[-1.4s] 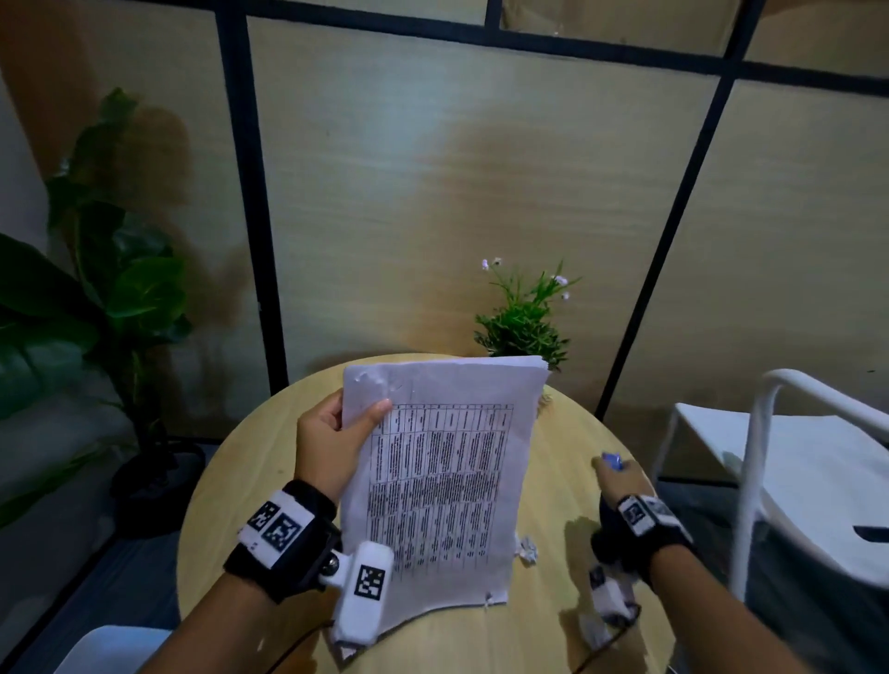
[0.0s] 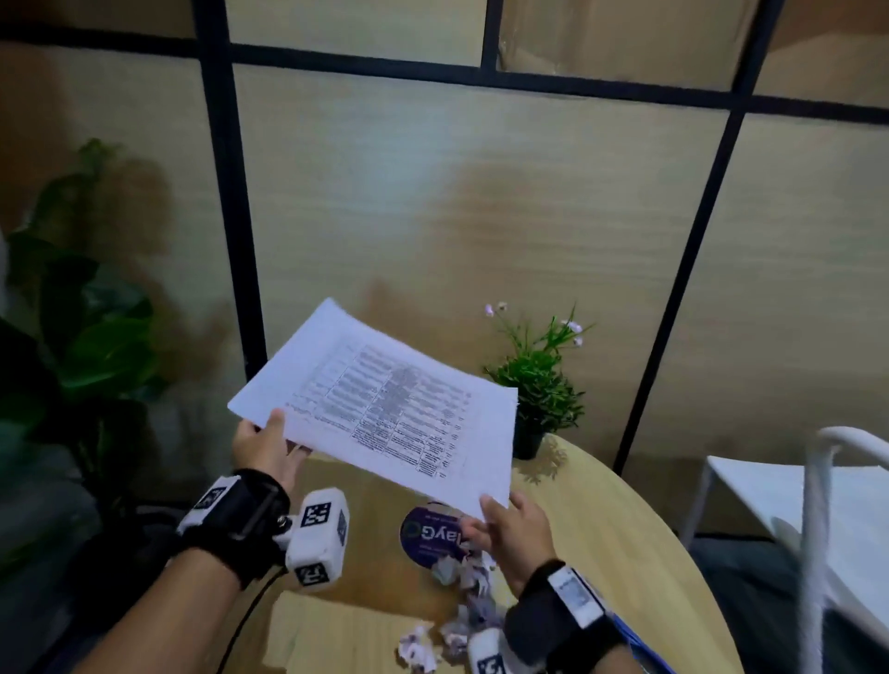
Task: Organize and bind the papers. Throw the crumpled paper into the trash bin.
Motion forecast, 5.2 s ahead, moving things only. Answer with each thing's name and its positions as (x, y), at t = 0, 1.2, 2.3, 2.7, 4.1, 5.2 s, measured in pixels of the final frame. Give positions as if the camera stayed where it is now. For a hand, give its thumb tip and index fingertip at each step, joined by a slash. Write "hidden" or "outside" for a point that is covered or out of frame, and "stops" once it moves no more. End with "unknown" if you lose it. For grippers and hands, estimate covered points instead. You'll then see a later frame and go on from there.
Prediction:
stack of printed papers: (389, 403) (412, 445) stops
crumpled white paper: (417, 649) (417, 649) (417, 649) (432, 657) (458, 620) (309, 648)
crumpled white paper: hidden hidden (532, 656) (532, 656) (613, 658) outside

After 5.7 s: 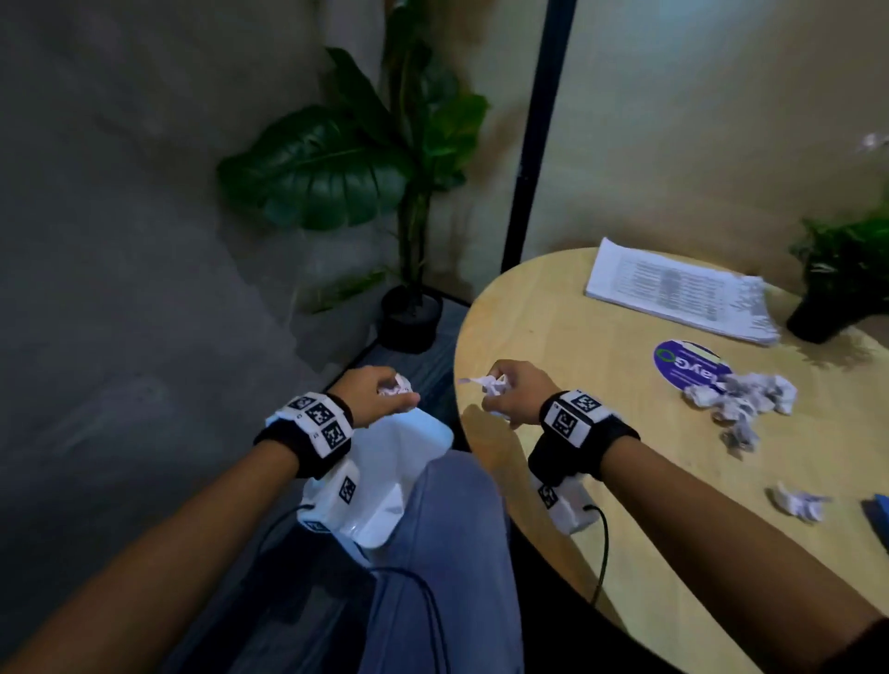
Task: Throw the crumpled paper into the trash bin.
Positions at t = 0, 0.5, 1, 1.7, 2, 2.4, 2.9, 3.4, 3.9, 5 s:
crumpled white paper: (490, 385) (408, 410) hidden hidden hidden hidden hidden hidden hidden hidden
crumpled white paper: (799, 503) hidden hidden hidden hidden (792, 446) hidden hidden hidden (548, 371)
crumpled white paper: (703, 396) (703, 396) (703, 396) (703, 396) (703, 396) (703, 396) (706, 397) (737, 397) (737, 404) (466, 363)
crumpled white paper: (742, 435) (742, 435) (742, 435) (742, 435) (742, 435) (742, 435) (731, 426) hidden hidden (748, 408)
left hand: (419, 400)/(397, 404) (364, 419)/(359, 441) (367, 424)/(364, 415) (594, 365)/(595, 365) (674, 403)/(672, 396) (697, 412)/(703, 387) (707, 407)/(699, 392) (744, 411)/(731, 386) (748, 417)/(726, 395) (477, 376)/(453, 382)
right hand: (485, 402)/(488, 392) (416, 430)/(396, 409) (423, 389)/(409, 394) (684, 447)/(672, 433) (767, 478)/(771, 467) (770, 449)/(774, 445) (720, 429)/(735, 419) (809, 395)/(804, 386) (767, 386)/(785, 384) (544, 368)/(543, 380)

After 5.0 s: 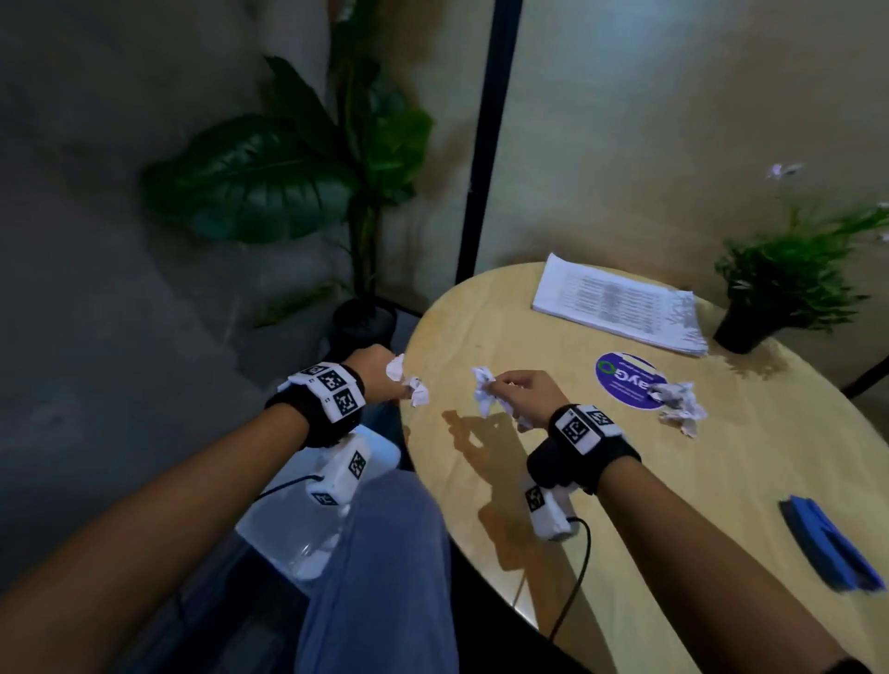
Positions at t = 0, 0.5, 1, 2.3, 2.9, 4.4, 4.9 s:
crumpled white paper: (485, 389) (366, 404) (351, 406) hidden hidden hidden hidden
crumpled white paper: (407, 381) (306, 423) (308, 452) hidden hidden hidden hidden
crumpled white paper: (671, 395) (671, 395) (671, 395) (671, 395) (671, 395) (599, 390) (422, 365)
crumpled white paper: (683, 418) (683, 418) hidden hidden (690, 422) (698, 421) (489, 392)
left hand: (418, 394)/(393, 401) (310, 435)/(296, 445) (307, 465)/(297, 463) (514, 377)/(523, 376) (641, 397)/(647, 393) (606, 395)/(609, 386) (413, 393)/(425, 359)
right hand: (485, 384)/(484, 397) (345, 421)/(353, 411) (346, 426)/(340, 417) (598, 404)/(593, 397) (667, 429)/(673, 430) (682, 421)/(685, 432) (468, 399)/(480, 401)

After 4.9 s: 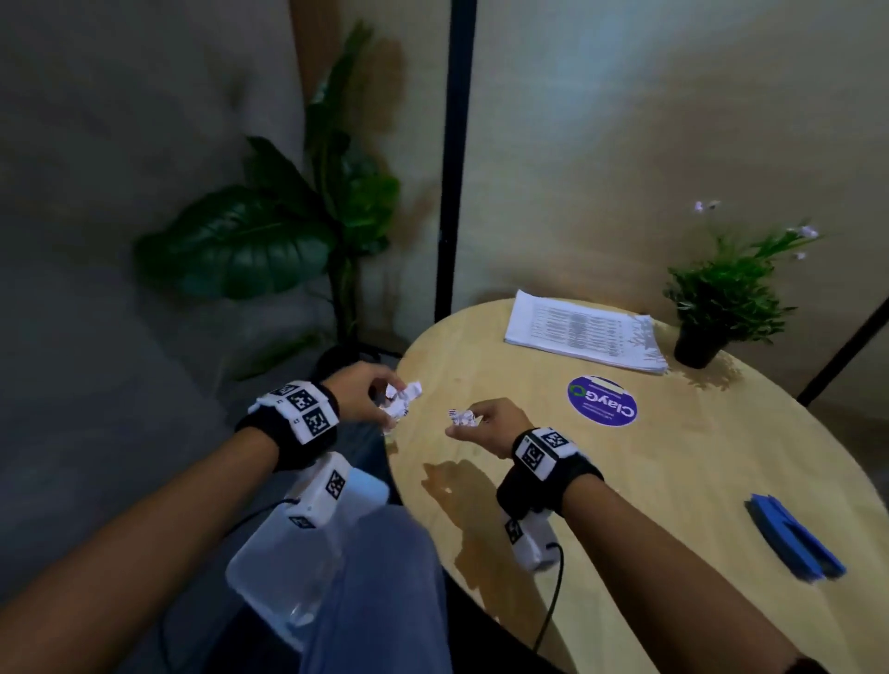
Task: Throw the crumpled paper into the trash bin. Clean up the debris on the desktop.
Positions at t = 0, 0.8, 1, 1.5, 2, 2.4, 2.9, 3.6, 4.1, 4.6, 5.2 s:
crumpled white paper: (401, 400) (284, 516) (298, 541) hidden hidden hidden hidden hidden hidden hidden hidden
crumpled white paper: (464, 418) (308, 459) hidden hidden hidden hidden hidden hidden hidden hidden hidden
left hand: (394, 425)/(403, 393) (272, 536)/(286, 509) (281, 531)/(292, 514) (348, 451)/(363, 444) (469, 405)/(461, 377) (474, 414)/(449, 379) (547, 425)/(508, 398) (530, 429)/(508, 387) (515, 446)/(484, 403) (606, 555)/(588, 497) (551, 544)/(483, 469)
right hand: (445, 427)/(457, 429) (313, 466)/(305, 470) (315, 447)/(303, 457) (413, 421)/(396, 427) (619, 440)/(620, 424) (670, 418)/(695, 417) (584, 421)/(599, 394) (665, 441)/(670, 422) (628, 468)/(648, 442) (619, 529)/(612, 499) (639, 572)/(684, 527)

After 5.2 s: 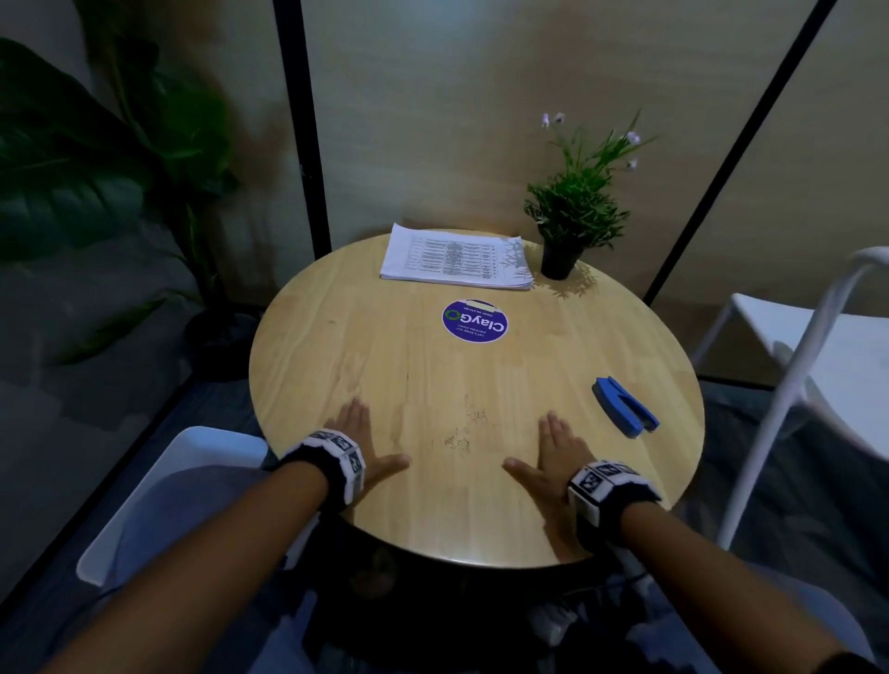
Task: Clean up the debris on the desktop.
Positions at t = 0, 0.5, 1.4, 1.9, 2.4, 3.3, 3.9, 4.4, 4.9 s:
left hand: (421, 455)/(361, 403) (400, 422)/(397, 438) (438, 394)/(441, 389) (489, 492)/(451, 428) (410, 390)/(376, 348) (406, 401)/(370, 366) (380, 362)/(345, 336) (385, 409)/(334, 374) (414, 428)/(406, 436)
right hand: (505, 462)/(544, 417) (554, 422)/(554, 459) (572, 396)/(568, 392) (506, 445)/(537, 409) (512, 392)/(518, 367) (428, 425)/(446, 393) (510, 396)/(522, 366) (455, 443)/(477, 391) (501, 428)/(509, 463)

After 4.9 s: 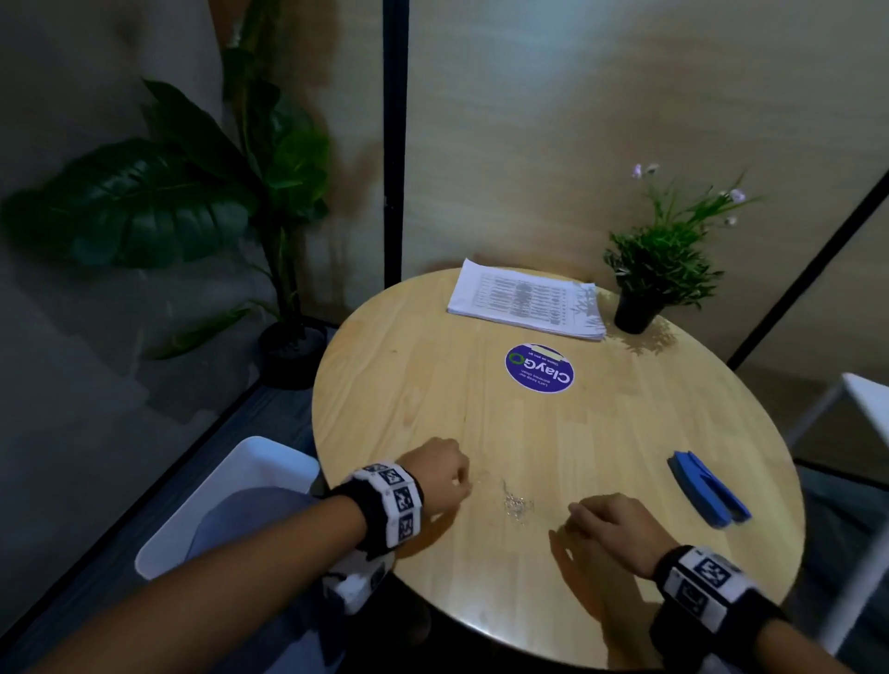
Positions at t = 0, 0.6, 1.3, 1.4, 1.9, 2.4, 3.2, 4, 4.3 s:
left hand: (469, 480)/(459, 486) (501, 503)/(513, 527) (522, 521)/(499, 458) (520, 490)/(495, 431) (493, 438)/(476, 390) (504, 453)/(490, 404) (498, 523)/(459, 447) (473, 572)/(476, 615) (502, 478)/(514, 521)
right hand: (563, 497)/(568, 538) (514, 471)/(512, 512) (525, 512)/(535, 464) (533, 482)/(540, 444) (580, 393)/(609, 375) (505, 439)/(513, 404) (522, 508)/(551, 461) (551, 546)/(560, 624) (519, 463)/(515, 518)

